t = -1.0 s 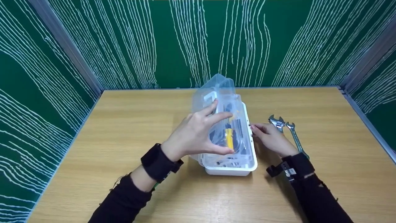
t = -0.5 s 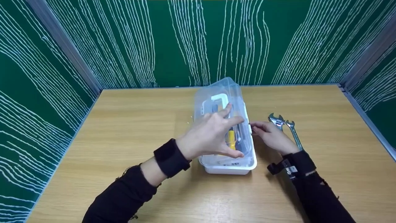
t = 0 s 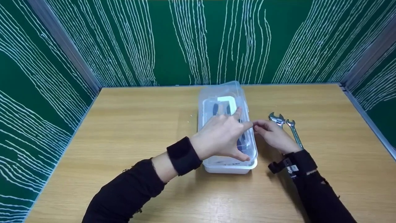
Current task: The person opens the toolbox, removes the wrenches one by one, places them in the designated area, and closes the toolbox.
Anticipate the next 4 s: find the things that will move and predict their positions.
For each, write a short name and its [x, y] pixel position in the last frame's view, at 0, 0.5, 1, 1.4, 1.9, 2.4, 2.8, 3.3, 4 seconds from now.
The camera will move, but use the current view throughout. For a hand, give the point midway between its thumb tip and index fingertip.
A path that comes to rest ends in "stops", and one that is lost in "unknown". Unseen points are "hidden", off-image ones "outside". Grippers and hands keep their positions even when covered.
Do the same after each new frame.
left hand: [259, 140] [262, 145] [262, 149] [266, 140] [232, 121] [223, 124] stops
right hand: [258, 124] [258, 124] [258, 123] [257, 123] [262, 119] [267, 116] [263, 117] [260, 119] [260, 123]

